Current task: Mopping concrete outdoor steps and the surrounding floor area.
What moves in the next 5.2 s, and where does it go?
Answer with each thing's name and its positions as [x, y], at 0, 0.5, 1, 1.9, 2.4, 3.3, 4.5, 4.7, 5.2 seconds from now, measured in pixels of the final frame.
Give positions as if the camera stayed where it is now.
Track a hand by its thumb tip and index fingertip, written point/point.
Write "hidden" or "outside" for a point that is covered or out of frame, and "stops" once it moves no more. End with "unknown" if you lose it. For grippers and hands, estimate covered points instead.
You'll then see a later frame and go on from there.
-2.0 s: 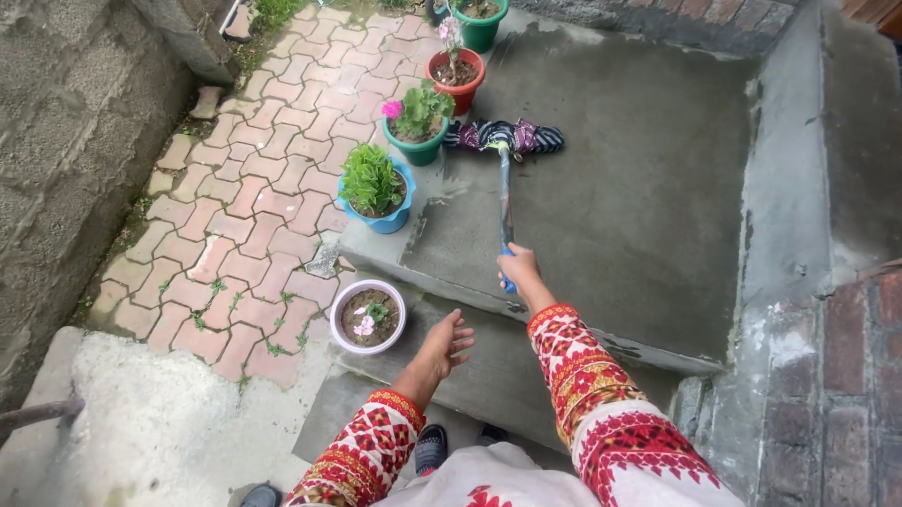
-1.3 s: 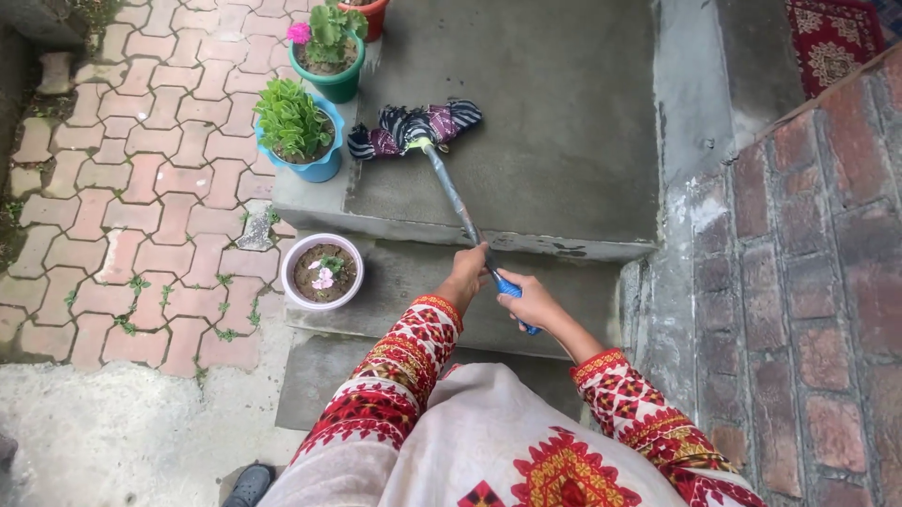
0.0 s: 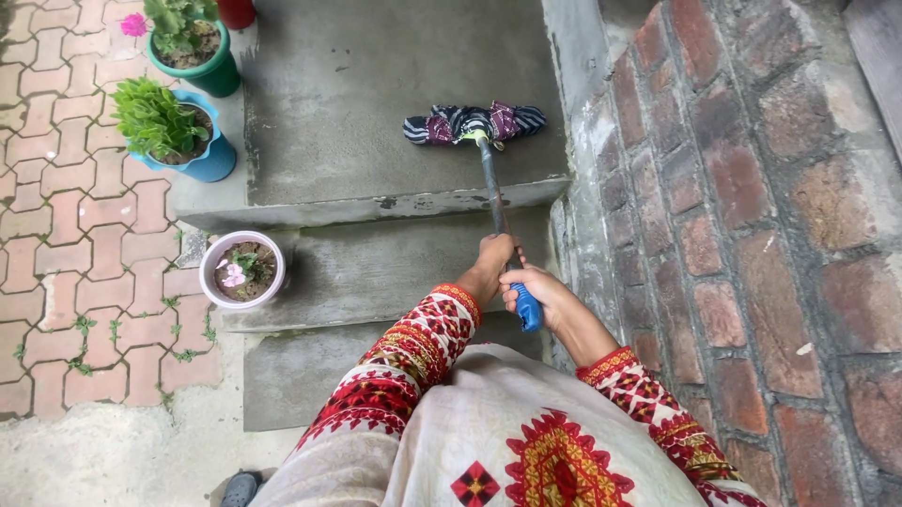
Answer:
blue-handled mop with striped cloth head: [489, 175] [360, 188] [332, 192] [286, 216] [432, 192] [504, 214] [538, 262] [546, 270] [523, 338]
left hand: [516, 238]/[515, 241] [404, 240]/[405, 248] [387, 243]/[390, 247] [346, 253]/[352, 255] [469, 244]/[474, 247] [513, 285]/[509, 289] [551, 301]/[557, 312] [550, 315]/[545, 304] [527, 381]/[528, 375]
right hand: [502, 278]/[507, 268] [374, 282]/[378, 283] [371, 291]/[375, 286] [339, 294]/[344, 298] [477, 286]/[480, 292] [511, 330]/[504, 325] [568, 319]/[567, 318] [560, 339]/[554, 344] [539, 428]/[537, 440]

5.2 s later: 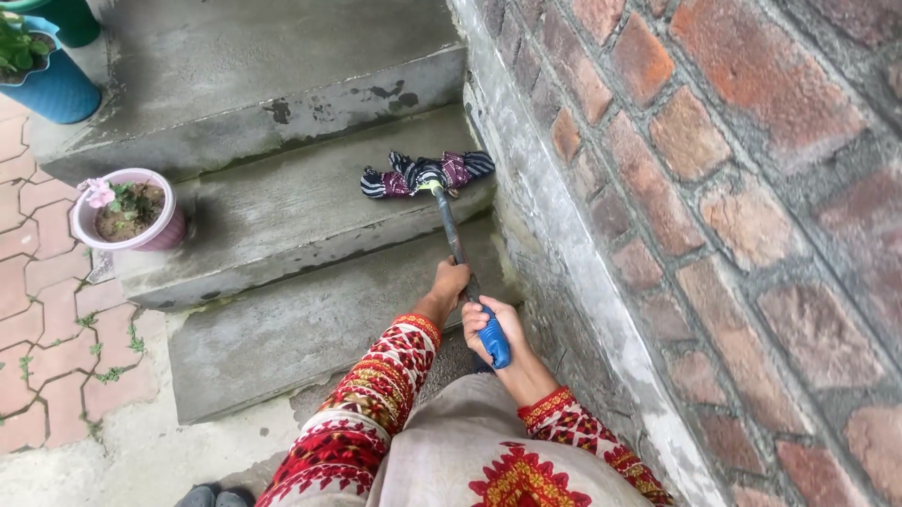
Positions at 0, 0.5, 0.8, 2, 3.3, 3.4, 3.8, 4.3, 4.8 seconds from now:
blue-handled mop with striped cloth head: [445, 214] [415, 226] [369, 184] [349, 277] [193, 310] [199, 317] [239, 363] [288, 435] [391, 314]
left hand: [469, 267]/[471, 263] [449, 265]/[451, 266] [401, 216]/[410, 223] [361, 332]/[341, 354] [150, 368]/[143, 378] [161, 378]/[152, 391] [190, 413]/[186, 428] [283, 456]/[276, 477] [413, 361]/[396, 368]
right hand: [480, 295]/[478, 305] [437, 297]/[439, 305] [402, 240]/[400, 241] [350, 304]/[355, 298] [210, 360]/[205, 344] [215, 368]/[208, 353] [238, 412]/[241, 395] [276, 462]/[286, 455] [399, 337]/[389, 329]

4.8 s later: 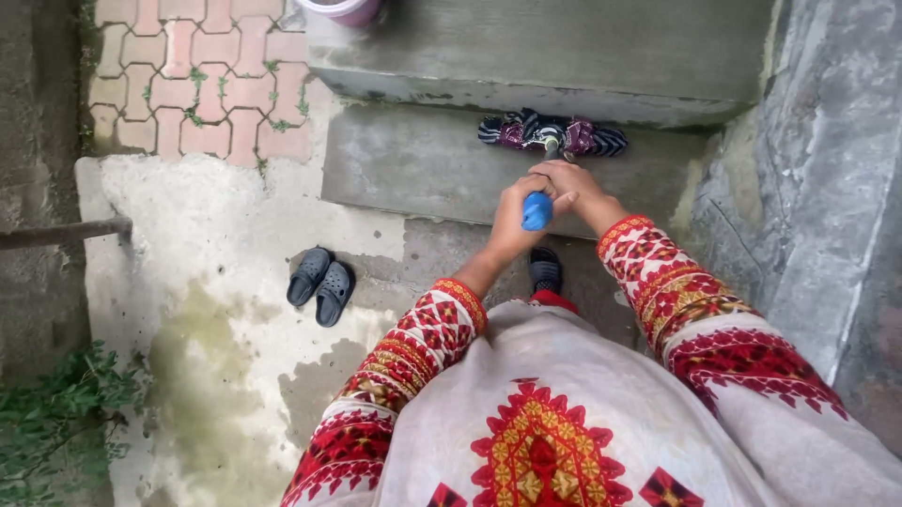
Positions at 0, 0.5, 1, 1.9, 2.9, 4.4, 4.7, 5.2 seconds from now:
blue-handled mop with striped cloth head: [551, 146] [552, 156] [553, 209] [664, 119] [594, 248] outside [606, 83] [637, 69]
left hand: [573, 202]/[548, 204] [579, 224]/[554, 227] [598, 280]/[568, 279] [720, 207]/[690, 196] [673, 346]/[639, 332] [686, 151]/[640, 139] [660, 239]/[617, 221] [752, 205]/[682, 190]
right hand: [537, 182]/[528, 170] [528, 200]/[530, 195] [537, 241]/[539, 233] [639, 180]/[633, 167] [590, 265]/[588, 248] [591, 78]/[600, 70] [573, 145]/[580, 132] [645, 119]/[624, 105]

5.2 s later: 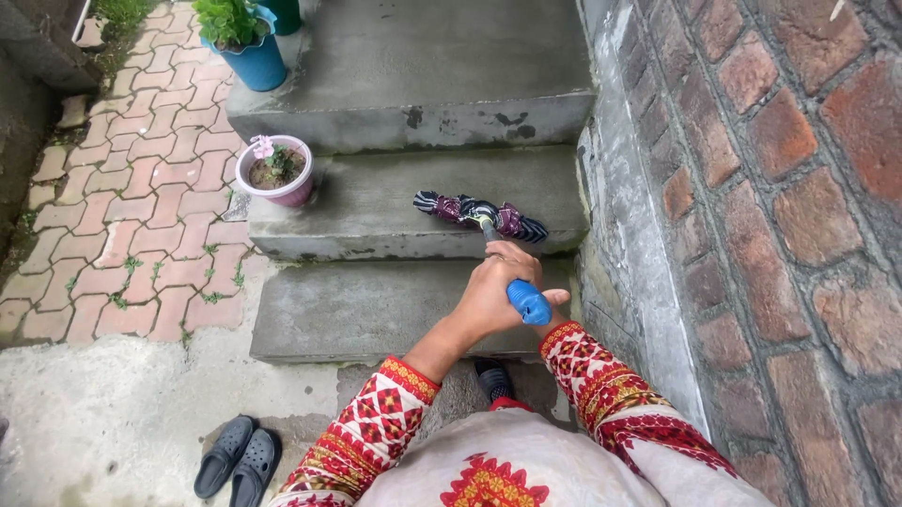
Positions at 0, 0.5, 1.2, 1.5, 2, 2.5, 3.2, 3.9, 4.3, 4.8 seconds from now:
blue-handled mop with striped cloth head: [488, 230] [549, 144] [498, 216] [483, 225] [407, 131] [369, 139] [386, 269] [513, 246] [517, 251] [502, 317]
left hand: [558, 302]/[522, 297] [588, 202]/[570, 196] [523, 294]/[495, 292] [499, 287]/[475, 291] [422, 187]/[403, 189] [361, 167]/[345, 175] [393, 304]/[375, 318] [549, 288]/[531, 287] [550, 299]/[528, 298] [543, 368]/[521, 372]
right hand: [504, 258]/[491, 250] [538, 193]/[531, 184] [477, 253]/[482, 245] [464, 254]/[469, 245] [393, 177]/[397, 170] [353, 187]/[363, 183] [379, 302]/[382, 291] [495, 284]/[502, 271] [494, 292]/[501, 279] [486, 346]/[493, 336]

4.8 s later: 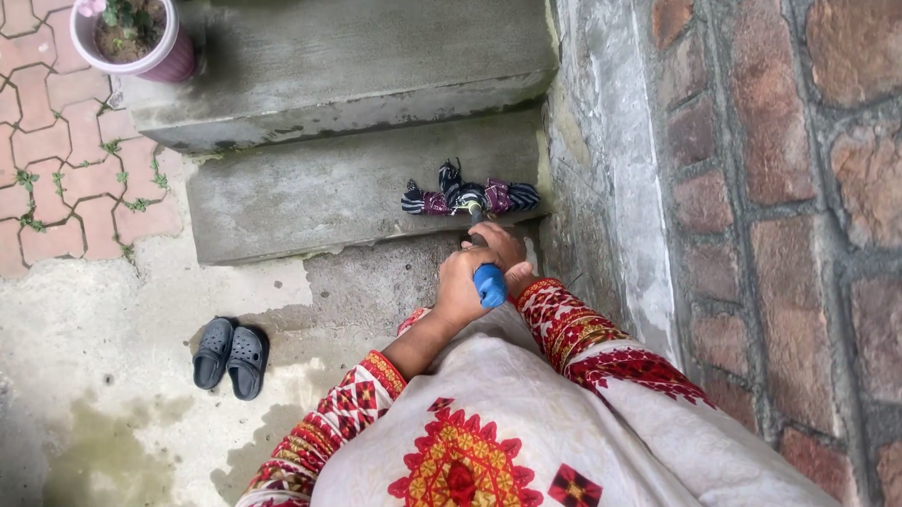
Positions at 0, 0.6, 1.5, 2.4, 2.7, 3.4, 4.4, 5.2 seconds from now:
blue-handled mop with striped cloth head: [475, 214] [440, 202] [363, 147] [358, 215] [294, 146] [238, 167] [309, 6] outside
left hand: [524, 273]/[500, 278] [470, 277]/[453, 274] [364, 195]/[345, 201] [363, 276]/[339, 285] [289, 202]/[265, 212] [179, 193]/[175, 212] [407, 98]/[358, 114] outside
right hand: [463, 246]/[471, 232] [432, 233]/[436, 220] [354, 201]/[354, 195] [361, 253]/[359, 245] [296, 191]/[301, 186] [251, 216]/[246, 209] [360, 73]/[350, 58] outside

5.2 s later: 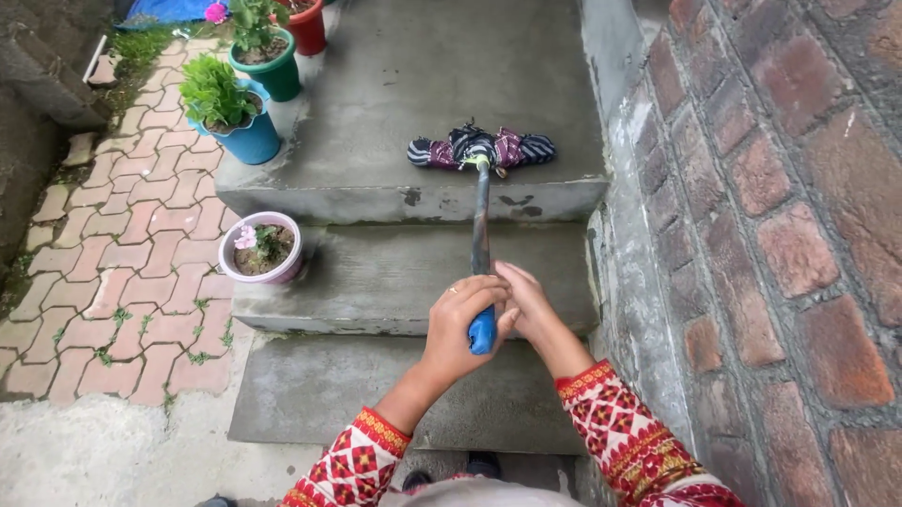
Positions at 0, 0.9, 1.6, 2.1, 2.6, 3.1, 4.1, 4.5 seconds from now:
blue-handled mop with striped cloth head: [482, 197] [470, 143] [506, 105] [491, 188] [463, 224] [488, 140] [486, 203] [478, 223]
left hand: [513, 308]/[502, 290] [408, 291]/[418, 289] [426, 332]/[441, 330] [425, 336]/[450, 330] [397, 356]/[426, 350] [361, 331]/[387, 320] [410, 369]/[439, 367] [409, 379]/[439, 377]
right hand: [502, 265]/[491, 263] [484, 196]/[478, 208] [503, 173]/[506, 175] [504, 265]/[504, 270] [470, 310]/[465, 313] [479, 213]/[477, 217] [495, 302]/[510, 286] [473, 337]/[499, 309]

